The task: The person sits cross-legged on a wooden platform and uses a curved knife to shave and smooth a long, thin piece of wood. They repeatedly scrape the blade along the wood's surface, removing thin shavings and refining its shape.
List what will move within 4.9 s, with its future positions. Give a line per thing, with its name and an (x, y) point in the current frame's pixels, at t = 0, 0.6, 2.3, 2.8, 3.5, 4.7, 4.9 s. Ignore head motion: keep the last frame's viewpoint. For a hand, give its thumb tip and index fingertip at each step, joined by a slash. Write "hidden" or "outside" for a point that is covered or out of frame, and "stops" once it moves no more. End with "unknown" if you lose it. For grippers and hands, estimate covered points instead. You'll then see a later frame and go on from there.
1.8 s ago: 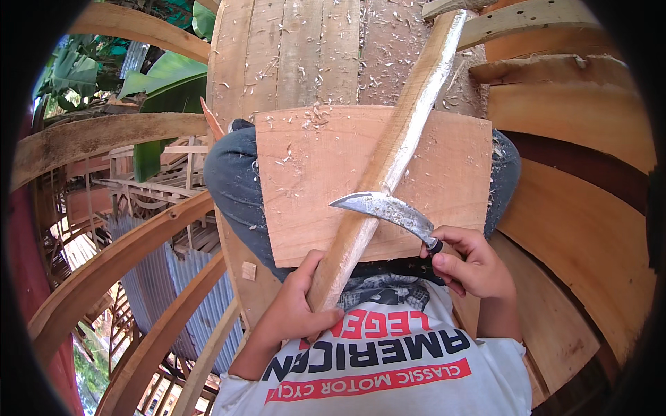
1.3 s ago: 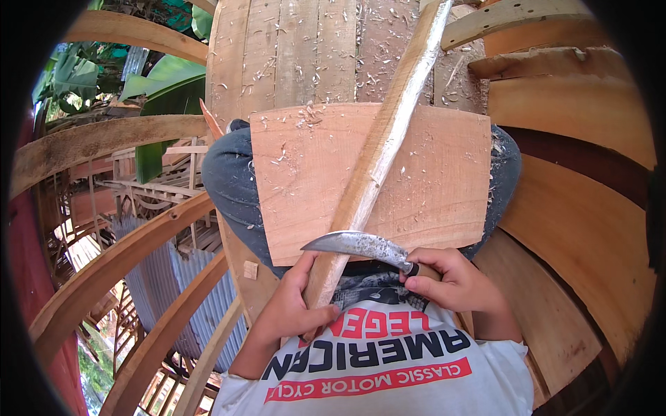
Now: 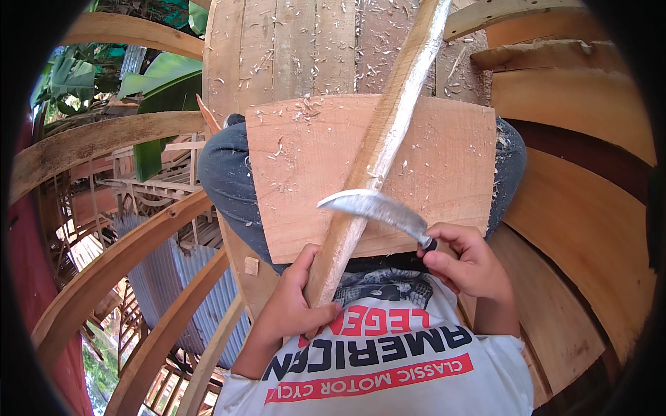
long thin wooden slat: (379, 156) (379, 155) (370, 157) (375, 157) (377, 157) (391, 135) (388, 133)
curved knife: (390, 211) (391, 211) (449, 168) (450, 152) (384, 205) (383, 218) (397, 193)
right hand: (421, 266)/(417, 263) (416, 268)/(413, 262) (441, 240)/(443, 227) (431, 244)/(429, 237) (414, 262)/(411, 249) (425, 242)/(424, 234) (421, 244)/(419, 232)

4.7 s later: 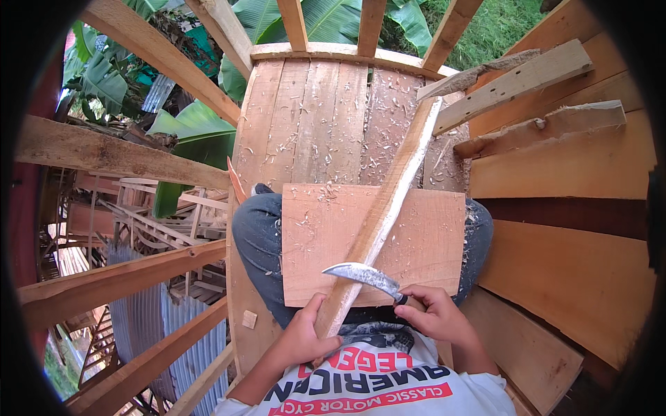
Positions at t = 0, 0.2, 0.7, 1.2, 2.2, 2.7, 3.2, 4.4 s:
curved knife: (375, 279) (386, 259) (387, 268) (424, 225) (393, 251) (394, 251) (394, 247) (387, 266)
right hand: (407, 296)/(406, 291) (404, 297)/(402, 290) (413, 295)/(413, 287) (434, 263)/(439, 255) (411, 286)/(414, 276) (408, 295)/(407, 286) (409, 284)/(412, 272) (418, 286)/(419, 276)

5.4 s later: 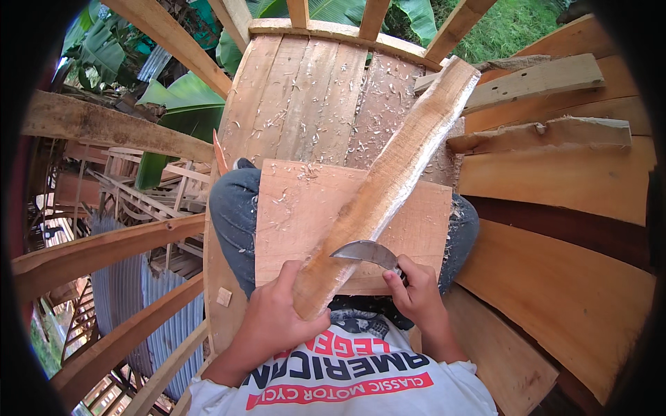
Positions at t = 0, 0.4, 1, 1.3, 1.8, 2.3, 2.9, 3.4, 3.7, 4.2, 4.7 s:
long thin wooden slat: (391, 179) (400, 203) (391, 193) (389, 198) (411, 225) (390, 207) (436, 176) (442, 186) (419, 157) (409, 170) (418, 211)
curved knife: (376, 254) (463, 197) (393, 247) (491, 204) (486, 193) (393, 247) (426, 233) (434, 222) (396, 241) (406, 236) (526, 170)
left hand: (326, 313)/(303, 268) (325, 337)/(305, 291) (329, 328)/(309, 281) (317, 344)/(302, 297) (314, 352)/(317, 309) (315, 346)/(319, 300) (344, 307)/(325, 265) (349, 306)/(326, 269) (333, 294)/(307, 263) (331, 313)/(301, 280) (318, 333)/(293, 301)
right hand: (384, 272)/(398, 274) (454, 224)/(462, 241) (397, 255)/(429, 257) (471, 220)/(476, 242) (476, 212)/(477, 235) (412, 242)/(433, 248) (403, 249)/(392, 242) (400, 239)/(394, 238) (397, 254)/(417, 257) (404, 248)/(443, 247) (498, 184)/(497, 215)

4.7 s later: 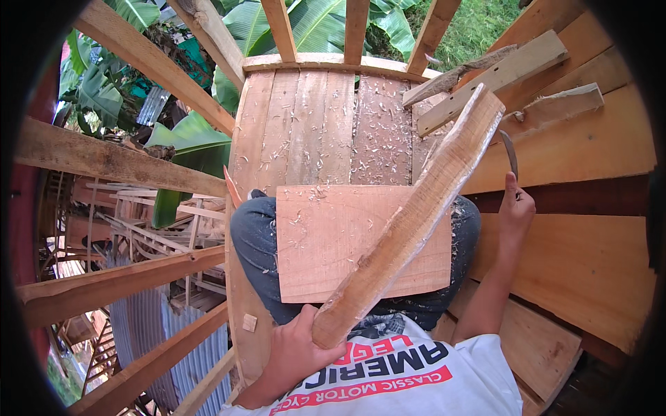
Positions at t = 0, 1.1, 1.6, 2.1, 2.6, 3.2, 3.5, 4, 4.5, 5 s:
long thin wooden slat: (420, 213) (457, 175) (450, 166) (444, 184) (403, 189) (449, 171) (435, 169) (423, 172) (410, 175) (445, 178)
curved knife: (512, 158) (468, 218) (413, 253) (420, 249) (471, 189) (472, 198) (458, 216) (413, 249) (439, 208) (461, 211)
left hand: (344, 337)/(318, 310) (387, 323)/(396, 300) (396, 316)/(393, 291) (388, 329)/(389, 301) (366, 329)/(359, 304) (383, 287)/(357, 256) (377, 292)/(351, 258) (375, 300)/(348, 265) (371, 308)/(337, 276) (391, 313)/(380, 283)
right hand: (488, 176)/(495, 206) (423, 245)/(417, 237) (413, 266)/(432, 260) (413, 259)/(448, 241) (477, 198)/(475, 220) (431, 229)/(421, 213) (437, 240)/(419, 244) (416, 257)/(448, 253) (443, 223)/(448, 236) (418, 244)/(413, 240)

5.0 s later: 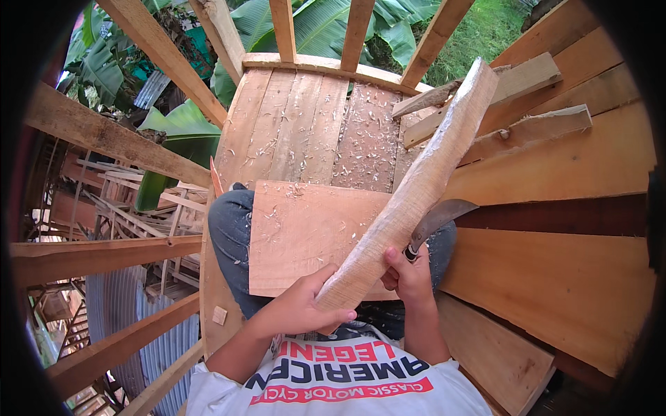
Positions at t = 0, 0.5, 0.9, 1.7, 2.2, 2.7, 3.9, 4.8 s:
long thin wooden slat: (421, 185) (428, 175) (425, 175) (430, 185) (426, 194) (425, 192) (393, 198) (408, 198)
curved knife: (434, 219) (427, 220) (386, 254) (435, 220) (458, 217) (449, 223) (426, 228) (436, 219)
left hand: (355, 315)/(348, 285) (361, 312)/(370, 294) (357, 311)/(359, 283) (352, 336)/(358, 307) (326, 346)/(346, 321) (325, 337)/(351, 316) (313, 332)/(312, 307) (301, 315)/(299, 285)
right hand: (388, 248)/(384, 244) (390, 244)/(389, 244) (380, 264)/(412, 264) (435, 229)/(442, 245) (400, 244)/(398, 231) (385, 257)/(384, 249) (426, 238)/(443, 256) (432, 228)/(453, 244)

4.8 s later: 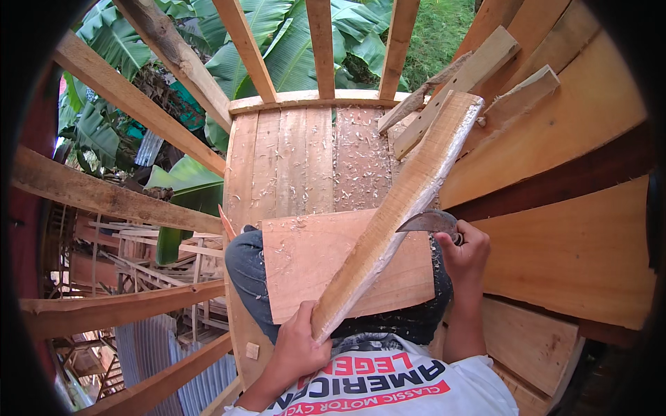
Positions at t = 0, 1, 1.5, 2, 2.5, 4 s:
long thin wooden slat: (404, 208) (392, 203) (377, 204) (386, 190) (396, 193) (369, 203)
curved knife: (433, 222) (415, 222) (400, 222) (408, 227) (383, 243) (422, 193)
left hand: (325, 335)/(318, 308) (319, 327)/(311, 295) (316, 334)/(308, 304) (313, 332)/(315, 301) (314, 329)/(316, 296) (314, 336)/(315, 314)
right hand: (429, 231)/(455, 241) (415, 230)/(449, 233) (405, 232)/(430, 240) (426, 271)/(416, 261) (394, 293)/(386, 283) (426, 245)/(415, 242)

